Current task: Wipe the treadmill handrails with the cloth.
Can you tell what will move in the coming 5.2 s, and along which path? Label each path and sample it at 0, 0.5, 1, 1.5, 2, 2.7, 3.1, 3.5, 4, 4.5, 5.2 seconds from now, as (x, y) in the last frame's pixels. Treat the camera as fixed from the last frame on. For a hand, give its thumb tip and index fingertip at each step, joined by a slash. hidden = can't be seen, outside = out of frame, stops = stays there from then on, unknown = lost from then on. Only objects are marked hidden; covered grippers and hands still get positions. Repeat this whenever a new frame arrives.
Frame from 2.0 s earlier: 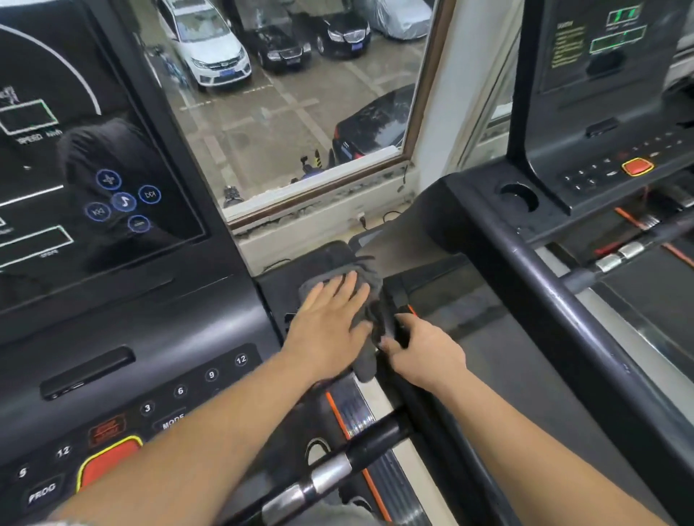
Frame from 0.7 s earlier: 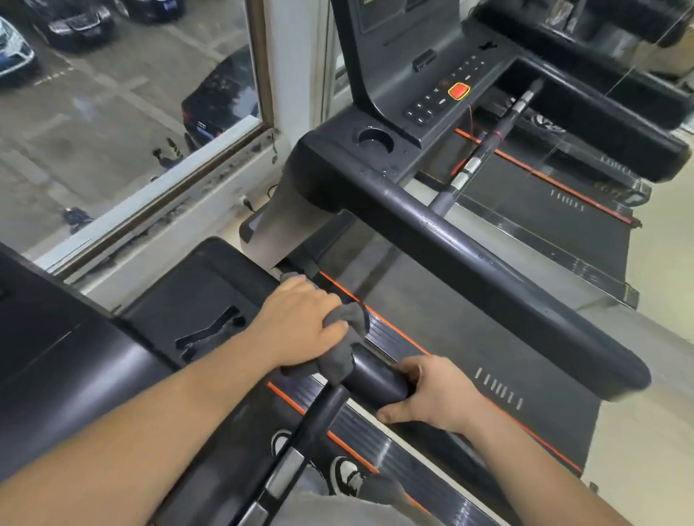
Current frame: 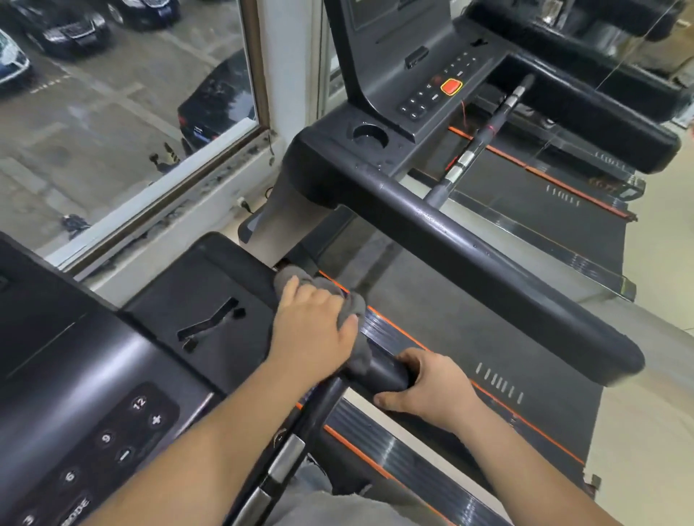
gray and green cleaning cloth: (327, 314) (411, 376) (452, 426) (398, 400) (341, 360) (324, 341) (301, 335) (340, 360) (360, 369) (382, 387) (440, 430)
left hand: (349, 321)/(332, 319) (428, 387)/(407, 378) (464, 441)/(457, 408) (382, 395)/(382, 362) (285, 380)/(300, 375) (279, 400)/(290, 390) (281, 409)/(291, 397) (303, 386)/(309, 365) (326, 385)/(318, 345) (363, 404)/(368, 371) (426, 433)/(438, 408)
right hand: (377, 399)/(398, 379) (485, 480)/(488, 442) (499, 500)/(500, 459) (413, 427)/(410, 381) (321, 330)/(340, 318) (304, 342)/(334, 329) (289, 299)/(317, 304) (335, 369)/(368, 348) (361, 371)/(381, 360) (387, 364)/(409, 371) (448, 405)/(465, 406)

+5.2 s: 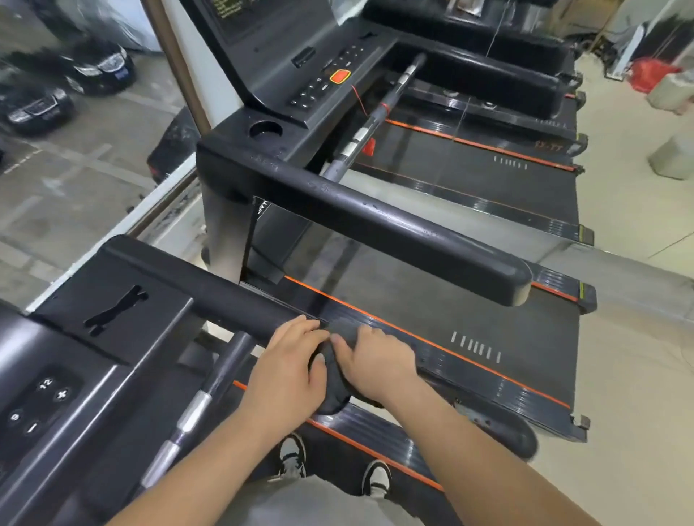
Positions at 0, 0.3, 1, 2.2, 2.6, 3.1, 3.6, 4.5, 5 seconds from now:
gray and green cleaning cloth: (338, 363) (406, 392) (452, 416) (513, 440) (404, 395) (484, 430) (403, 384) (420, 403) (315, 338)
left hand: (312, 362)/(322, 339) (375, 366)/(386, 343) (430, 393)/(449, 371) (438, 401)/(462, 388) (389, 397)/(408, 374) (438, 416)/(443, 406) (396, 471)/(407, 466) (407, 383)/(392, 400) (358, 350)/(305, 340)
right hand: (337, 338)/(365, 341) (411, 396)/(436, 396) (459, 412)/(475, 414) (533, 412)/(513, 426) (401, 366)/(417, 362) (483, 463)/(492, 408) (387, 404)/(415, 368) (475, 384)/(482, 408) (484, 371)/(494, 400)

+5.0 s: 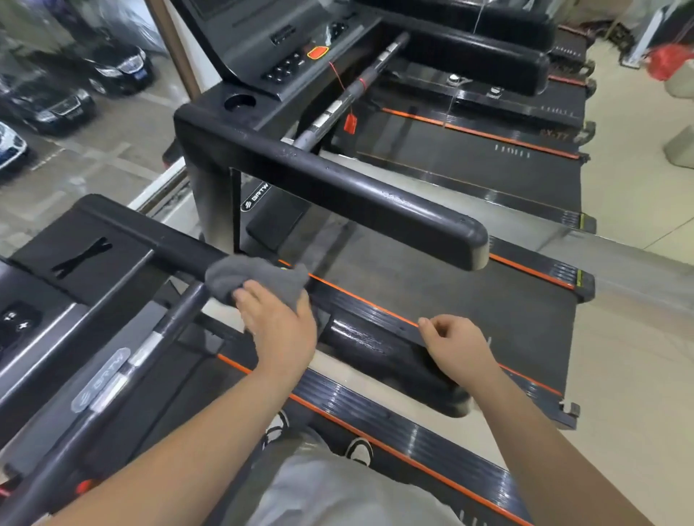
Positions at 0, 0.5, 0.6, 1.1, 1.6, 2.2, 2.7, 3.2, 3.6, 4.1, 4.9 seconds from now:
gray and green cleaning cloth: (258, 282) (454, 355) (493, 379) (386, 350) (337, 325) (335, 329) (450, 359) (612, 430) (619, 332) (585, 203) (505, 120)
left hand: (299, 295)/(249, 285) (479, 351)/(456, 345) (505, 392)/(485, 378) (341, 372)/(387, 349) (326, 360)/(350, 324) (309, 364)/(334, 325) (447, 373)/(441, 359) (613, 403)/(606, 409) (645, 288)/(609, 313) (539, 199)/(549, 212) (499, 102)/(485, 103)
right hand: (423, 318)/(430, 347) (524, 360)/(522, 398) (544, 370)/(529, 402) (450, 308)/(452, 341) (361, 287)/(356, 297) (367, 311)/(362, 308) (517, 363)/(509, 374) (664, 418)/(660, 439) (637, 301)/(610, 312) (602, 158)/(574, 167) (505, 113)/(495, 114)

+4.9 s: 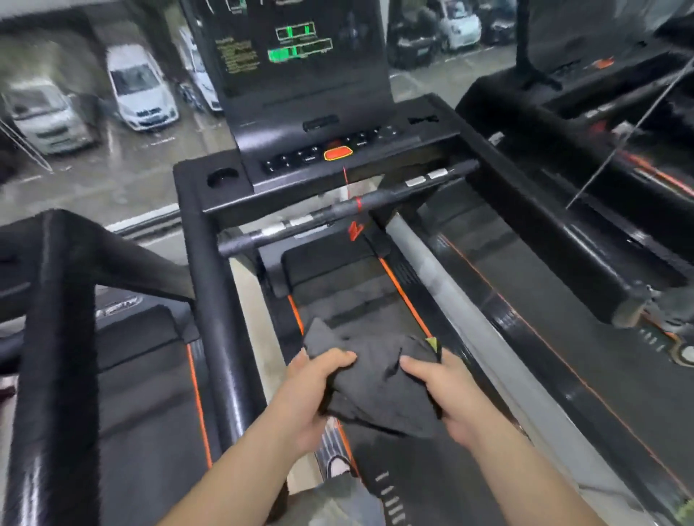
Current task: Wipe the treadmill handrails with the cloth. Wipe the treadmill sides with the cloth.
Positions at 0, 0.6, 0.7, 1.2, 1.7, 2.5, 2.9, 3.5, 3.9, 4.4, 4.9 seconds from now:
gray and green cleaning cloth: (374, 380) (299, 246) (304, 234) (276, 185) (204, 164) (234, 171) (223, 175) (208, 177) (209, 181) (212, 183) (206, 177)
left hand: (354, 359)/(357, 342) (291, 237)/(283, 230) (295, 224)/(287, 219) (268, 172)/(262, 172) (241, 168)/(230, 163) (237, 163)/(228, 166) (223, 182)/(225, 179) (230, 192)/(224, 186) (241, 176)/(231, 176) stops
right hand: (400, 364)/(398, 352) (324, 255)/(322, 249) (333, 244)/(324, 235) (259, 153)/(267, 175) (249, 170)/(230, 142) (256, 177)/(227, 124) (259, 183)/(226, 142) (264, 176)/(234, 146) (258, 177)/(235, 146) (258, 174)/(234, 144) (256, 177)/(227, 140)

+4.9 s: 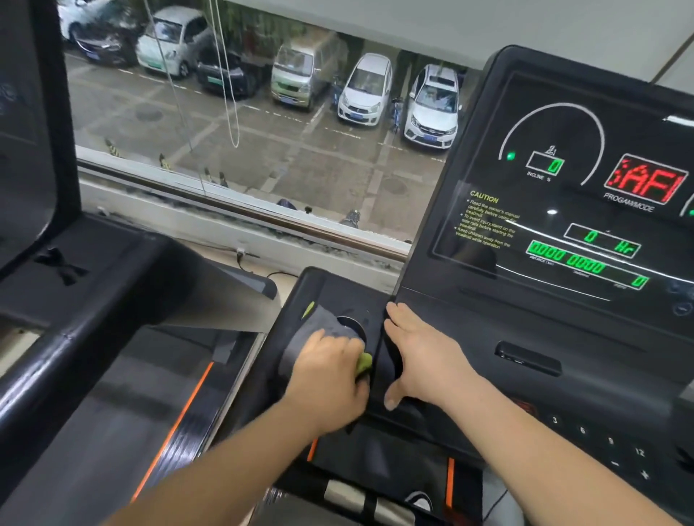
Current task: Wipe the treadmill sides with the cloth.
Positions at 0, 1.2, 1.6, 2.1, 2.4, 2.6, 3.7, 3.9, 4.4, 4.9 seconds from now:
gray and green cleaning cloth: (321, 342) (340, 291) (327, 299) (334, 297) (327, 336) (325, 329) (327, 347) (321, 380) (308, 338) (314, 350)
left hand: (363, 378)/(353, 369) (383, 301)/(378, 284) (361, 315)/(359, 302) (374, 308)/(371, 296) (341, 382)/(335, 369) (375, 350)/(359, 338) (375, 357)/(349, 353) (365, 392)/(341, 385) (361, 369)/(345, 357) (374, 350)/(348, 339)
right hand: (381, 401)/(384, 307) (384, 398)/(401, 289) (385, 397)/(402, 292) (383, 397)/(401, 296) (385, 398)/(400, 297) (384, 400)/(401, 296) (383, 403)/(397, 304) (378, 397)/(392, 309) (364, 397)/(366, 305) (363, 395)/(365, 304)

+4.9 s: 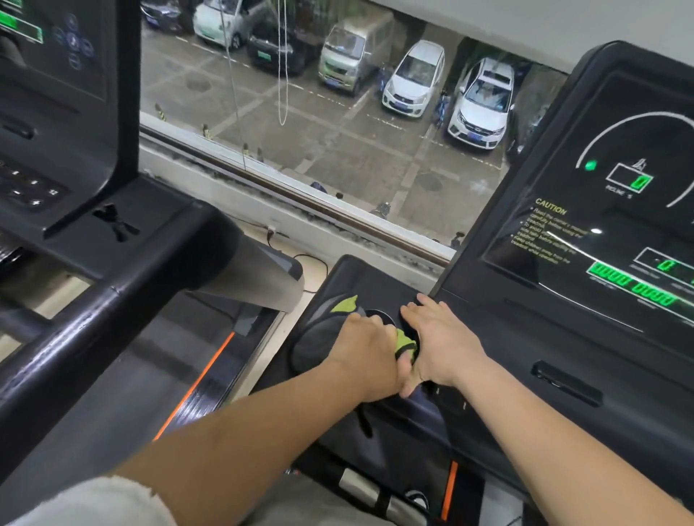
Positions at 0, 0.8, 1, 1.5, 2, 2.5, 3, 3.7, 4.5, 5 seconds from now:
gray and green cleaning cloth: (345, 338) (307, 344) (335, 311) (340, 325) (354, 282) (340, 287) (346, 296) (342, 302) (300, 357) (267, 397)
left hand: (406, 349)/(380, 333) (332, 357)/(322, 315) (340, 301)/(327, 271) (363, 330)/(331, 270) (374, 326)/(395, 301) (367, 326)/(368, 278) (375, 336)/(364, 317) (368, 337)/(372, 323) (306, 381)/(320, 343) (301, 392)/(293, 378)
right hand: (391, 392)/(401, 300) (343, 379)/(376, 291) (340, 379)/(375, 291) (389, 368)/(397, 287) (400, 375)/(409, 295) (403, 381)/(406, 314) (398, 382)/(402, 309) (401, 377)/(405, 298) (331, 389)/(362, 305) (325, 426)/(316, 393)

